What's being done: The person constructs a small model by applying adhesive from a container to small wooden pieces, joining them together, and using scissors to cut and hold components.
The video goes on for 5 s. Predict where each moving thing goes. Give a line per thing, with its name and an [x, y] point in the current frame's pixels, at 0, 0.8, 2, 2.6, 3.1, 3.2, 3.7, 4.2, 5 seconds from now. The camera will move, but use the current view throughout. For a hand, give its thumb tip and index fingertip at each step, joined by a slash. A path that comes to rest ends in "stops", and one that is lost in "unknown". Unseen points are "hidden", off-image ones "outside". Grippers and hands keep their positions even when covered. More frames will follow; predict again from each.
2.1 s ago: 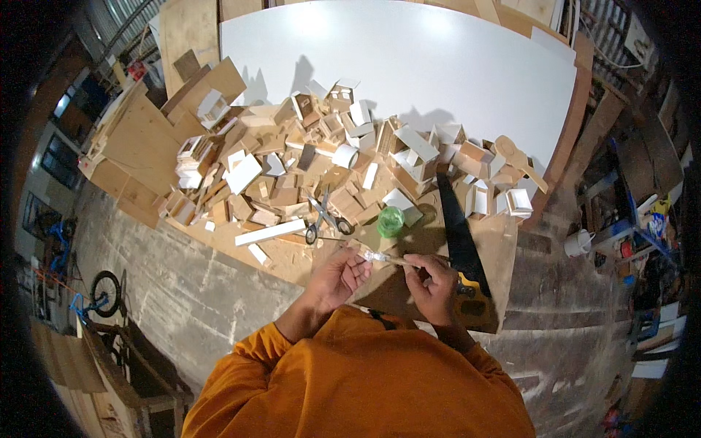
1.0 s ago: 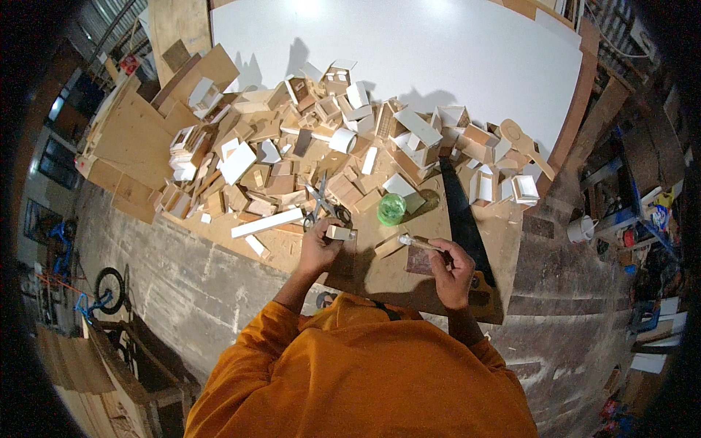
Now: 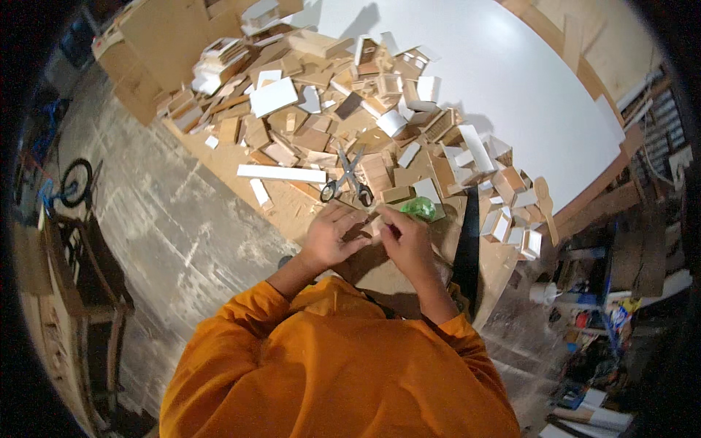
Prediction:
square brown plywood panel: [361, 232] [347, 230] stops
left hand: [364, 238]/[363, 214] [324, 229]/[318, 207] [336, 254]/[332, 215] stops

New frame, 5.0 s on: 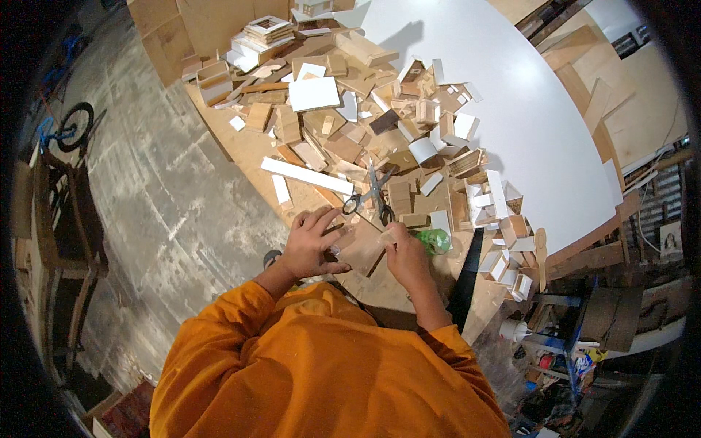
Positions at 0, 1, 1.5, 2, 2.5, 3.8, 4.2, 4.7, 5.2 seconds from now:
flat wooden glue stick: [388, 235] [387, 234] [386, 232] [449, 232] [441, 236] [435, 244] stops
left hand: [346, 267]/[347, 230] [347, 267]/[347, 227] [346, 266]/[348, 226] [345, 266]/[347, 226] [345, 265]/[343, 226] [354, 265]/[361, 233] [356, 265]/[359, 236] stops
right hand: [387, 244]/[391, 227] [388, 240]/[390, 222] [384, 239]/[388, 225] [443, 236]/[457, 221] [439, 239]/[448, 224] [386, 263]/[382, 244] [384, 265]/[380, 244] [380, 253]/[382, 242] [379, 247]/[387, 243]

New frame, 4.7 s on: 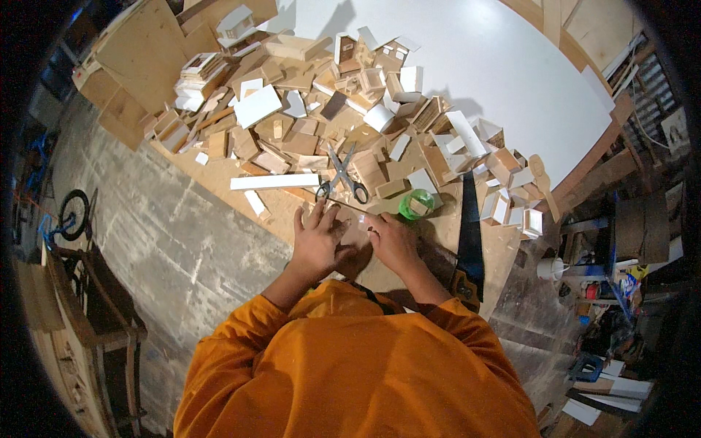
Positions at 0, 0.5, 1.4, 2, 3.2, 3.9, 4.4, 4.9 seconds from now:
black-handled scissors: [341, 174] [341, 174] [341, 174] [341, 174] [341, 174] [339, 176] [340, 173] [359, 190]
left hand: [351, 251]/[345, 222] [352, 251]/[346, 225] [353, 251]/[345, 224] [352, 249]/[345, 222] [350, 249]/[345, 223] [352, 254]/[347, 226] [346, 255]/[351, 221] [342, 262]/[353, 229]
right hand: [372, 232]/[370, 221] [369, 227]/[377, 220] [369, 223]/[378, 223] [367, 231]/[369, 225] [368, 227]/[369, 221] [325, 196]/[352, 173] [330, 193]/[347, 189] [356, 201]/[365, 193]

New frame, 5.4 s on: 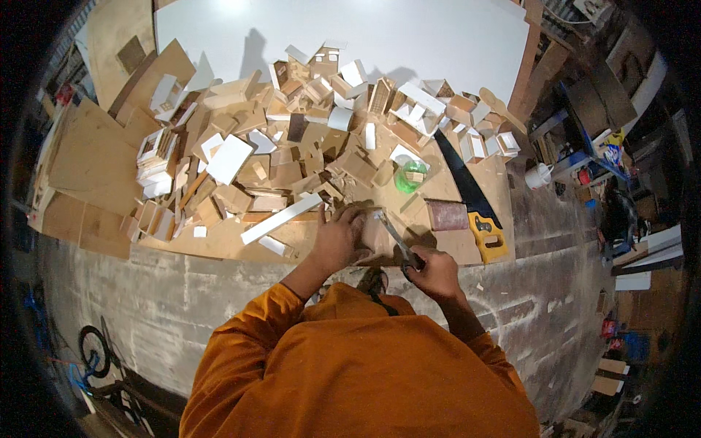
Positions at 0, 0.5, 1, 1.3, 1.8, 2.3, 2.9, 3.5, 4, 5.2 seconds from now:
square brown plywood panel: [367, 231] [364, 227] [366, 228] [366, 227] [366, 227] [366, 225] [367, 225] [372, 226] [338, 195] [306, 225]
black-handled scissors: [399, 240] [399, 239] [395, 241] [394, 240] [390, 240] [383, 239] [382, 237] [399, 243] [389, 233] [377, 217]
left hand: [367, 253]/[363, 217] [368, 253]/[363, 214] [368, 251]/[363, 217] [368, 252]/[362, 218] [371, 253]/[361, 216] [375, 253]/[359, 218] [371, 247]/[359, 217] [375, 252]/[361, 215] [306, 184]/[343, 193] [268, 216]/[317, 213]
right hand: [406, 270]/[411, 251] [405, 269]/[412, 244] [405, 270]/[409, 249] [395, 267]/[401, 245] [395, 270]/[403, 249] [384, 271]/[393, 250] [377, 265]/[381, 260] [395, 259]/[400, 246] [398, 257]/[402, 252] [545, 388]/outside

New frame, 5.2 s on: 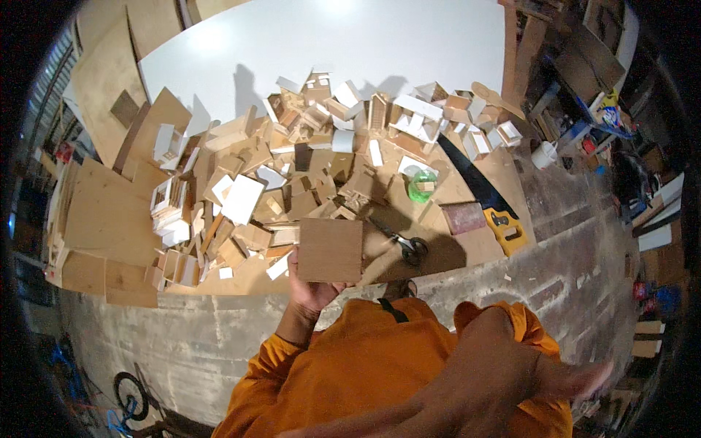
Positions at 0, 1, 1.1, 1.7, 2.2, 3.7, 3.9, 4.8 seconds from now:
small wooden block: [428, 216] [428, 216] [428, 216] [428, 216] [428, 216] [428, 216] [428, 216] [420, 229]
square brown plywood panel: [331, 251] [365, 263] [363, 263] [379, 267] [390, 266] [372, 257] stops
left hand: [292, 249]/[339, 237] [343, 266]/[357, 255] [333, 261]/[356, 259] [366, 279]/[369, 269] [366, 275]/[369, 267] [423, 205]/[395, 178] [422, 208]/[391, 180] [423, 237]/[411, 225]
right hand: [575, 375]/outside [396, 259]/[394, 222] [391, 261]/[390, 224] [412, 264]/[394, 236] [425, 260]/[418, 242] [430, 179]/[431, 173] [441, 166]/[438, 167] [424, 193]/[426, 188]

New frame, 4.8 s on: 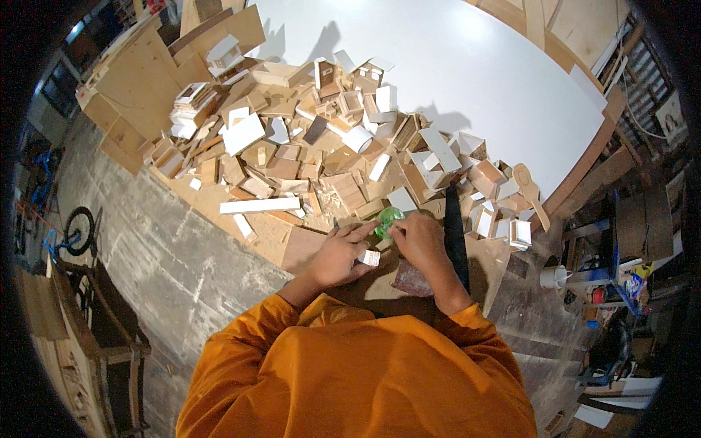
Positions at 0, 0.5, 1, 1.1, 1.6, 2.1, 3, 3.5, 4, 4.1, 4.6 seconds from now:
flat wooden glue stick: [392, 227] [398, 225] [406, 238] [404, 238] [400, 233] [395, 230] [395, 232] [398, 235] [421, 229] [421, 231] [395, 255]
small wooden block: [368, 258] [372, 265] [380, 272] [380, 274] [380, 278] [379, 278] [381, 278] [381, 278] [371, 267] [369, 265] [367, 262]
green plastic glue cup: [388, 223] [394, 226] [396, 235] [395, 236] [395, 236] [393, 233] [393, 234] [395, 236] [400, 237] stops
left hand: [366, 267]/[362, 250] [360, 270]/[366, 253] [369, 274]/[376, 258] [369, 276]/[375, 259] [370, 280]/[375, 264] [369, 281]/[373, 267] [371, 282]/[369, 270] [370, 280]/[369, 270] [377, 276]/[374, 254] stops
right hand: [393, 230]/[400, 228] [402, 225]/[406, 222] [407, 240]/[410, 234] [407, 242]/[410, 235] [407, 240]/[409, 233] [403, 236]/[404, 235] [403, 237]/[403, 236] [407, 238]/[407, 237] [435, 231]/[434, 227] [434, 234]/[432, 230] [412, 259]/[408, 250]

